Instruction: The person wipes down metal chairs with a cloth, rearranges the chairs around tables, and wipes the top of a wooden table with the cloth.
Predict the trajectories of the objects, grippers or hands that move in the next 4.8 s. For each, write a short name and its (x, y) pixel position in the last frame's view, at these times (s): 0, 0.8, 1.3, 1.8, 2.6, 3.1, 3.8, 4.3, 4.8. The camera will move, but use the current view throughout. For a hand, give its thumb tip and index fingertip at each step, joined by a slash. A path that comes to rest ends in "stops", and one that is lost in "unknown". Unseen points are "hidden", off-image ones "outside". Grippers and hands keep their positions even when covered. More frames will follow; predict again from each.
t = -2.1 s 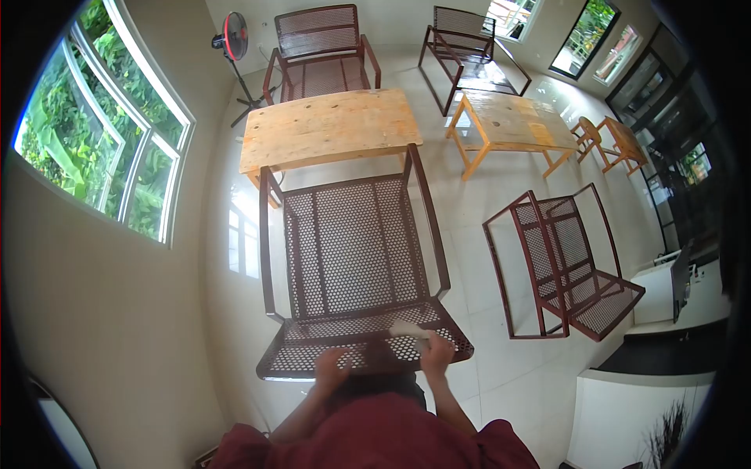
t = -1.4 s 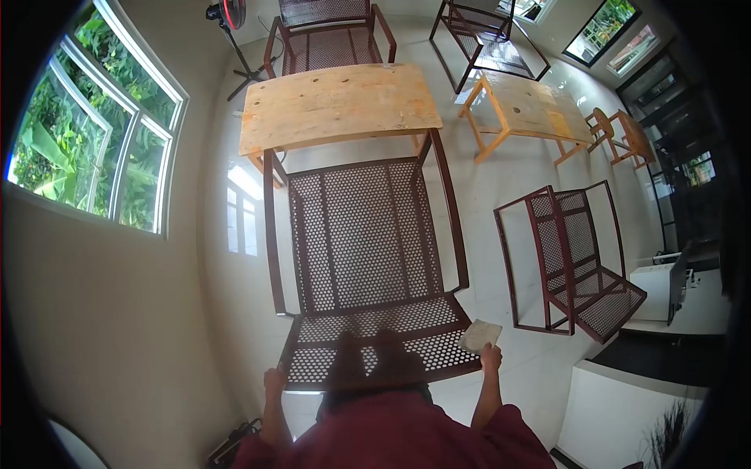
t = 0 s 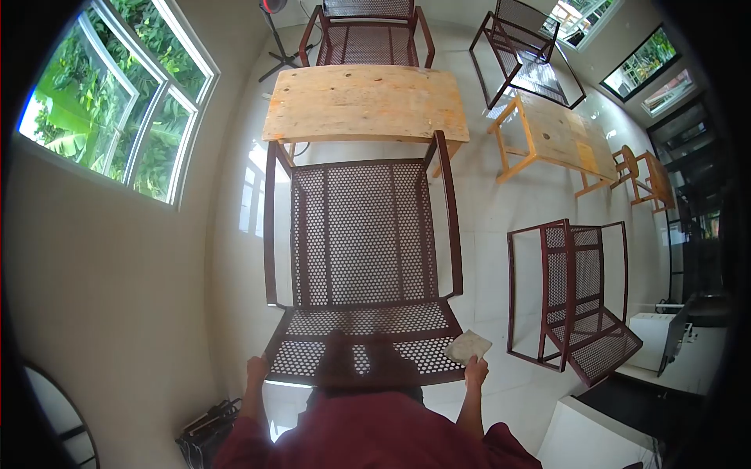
brown perforated metal armchair: (361, 265) (354, 269) (357, 275) (356, 284) (357, 283) (361, 263) (359, 261) (361, 264) (371, 266)
beige cleaning cloth: (468, 347) (460, 359) (461, 358) (461, 368) (459, 371) (471, 345) (469, 351) stops
left hand: (264, 353)/(260, 363) (256, 354)/(253, 363) (259, 354)/(254, 364) (244, 367)/(258, 359) (251, 369)/(255, 355) (256, 351)/(258, 338) (255, 350)/(258, 337) (254, 350)/(257, 339) (250, 345)/(257, 336)
right hand: (475, 354)/(473, 361) (467, 367)/(465, 373) (467, 367)/(467, 369) (465, 374)/(469, 375) (464, 380)/(467, 379) (474, 358)/(476, 360) (474, 359)/(476, 363) (473, 360)/(474, 363) (465, 362)/(465, 363)

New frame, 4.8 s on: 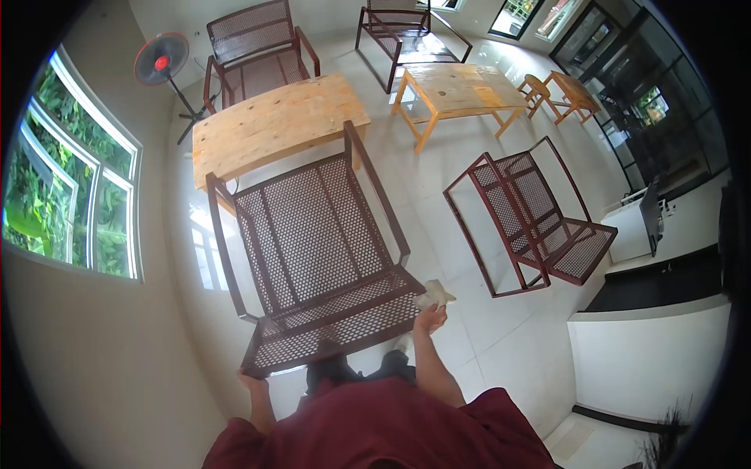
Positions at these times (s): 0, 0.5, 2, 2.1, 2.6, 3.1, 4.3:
brown perforated metal armchair: (323, 260) (317, 258) (315, 245) stops
beige cleaning cloth: (434, 294) (463, 280) (478, 158) (474, 145) (448, 103) (412, 63) (362, 50)
left hand: (240, 366)/(244, 357) (339, 335)/(340, 338) (474, 162)/(474, 154) (470, 147)/(469, 143) (446, 101)/(446, 105) (409, 62)/(409, 64) (363, 52)/(361, 53)
right hand: (436, 301)/(438, 304) (471, 286)/(466, 287) (486, 162)/(479, 160) (483, 148)/(476, 146) (454, 106)/(446, 104) (416, 65)/(411, 68) (365, 46)/(360, 52)

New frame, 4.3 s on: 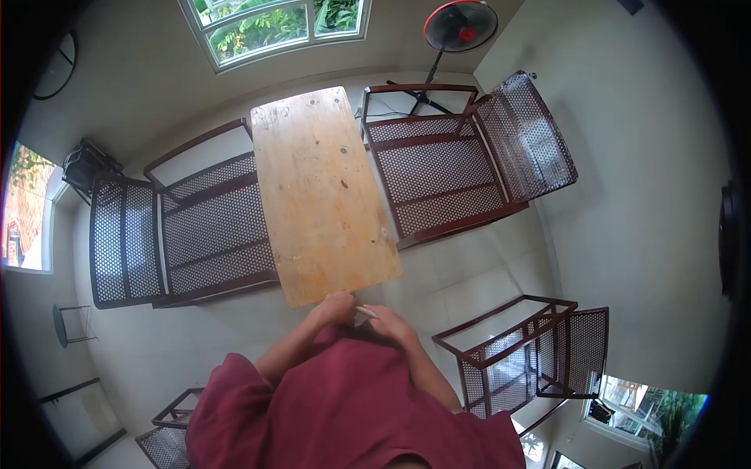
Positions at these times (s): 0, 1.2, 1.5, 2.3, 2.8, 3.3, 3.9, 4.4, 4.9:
beige cleaning cloth: (364, 313) (351, 170) (351, 170) (349, 171) (365, 204) (383, 262) (383, 296) (324, 167) (324, 171)
left hand: (351, 313)/(358, 310) (350, 184)/(349, 169) (351, 184)/(349, 170) (350, 183)/(349, 168) (362, 221)/(362, 203) (381, 279)/(381, 261) (376, 301)/(380, 296) (320, 182)/(324, 171) (321, 186)/(319, 172)
right hand: (371, 319)/(363, 310) (358, 182)/(353, 166) (357, 182)/(353, 166) (357, 180)/(354, 165) (375, 217)/(368, 200) (392, 276)/(387, 260) (386, 296)/(382, 289) (334, 177)/(327, 166) (327, 183)/(326, 168)

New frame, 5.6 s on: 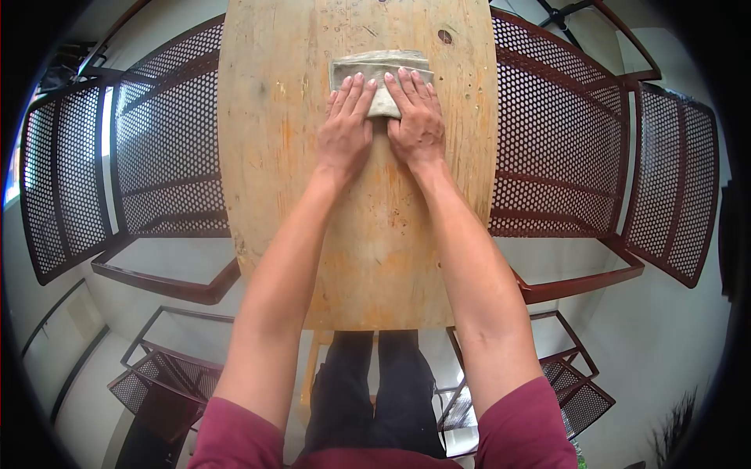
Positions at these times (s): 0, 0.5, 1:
beige cleaning cloth: (380, 80) (383, 259) (381, 352)
left hand: (363, 119)/(373, 84) (368, 293)/(375, 263) (373, 374)/(376, 352)
right hand: (396, 116)/(391, 78) (392, 287)/(390, 259) (393, 371)/(388, 349)

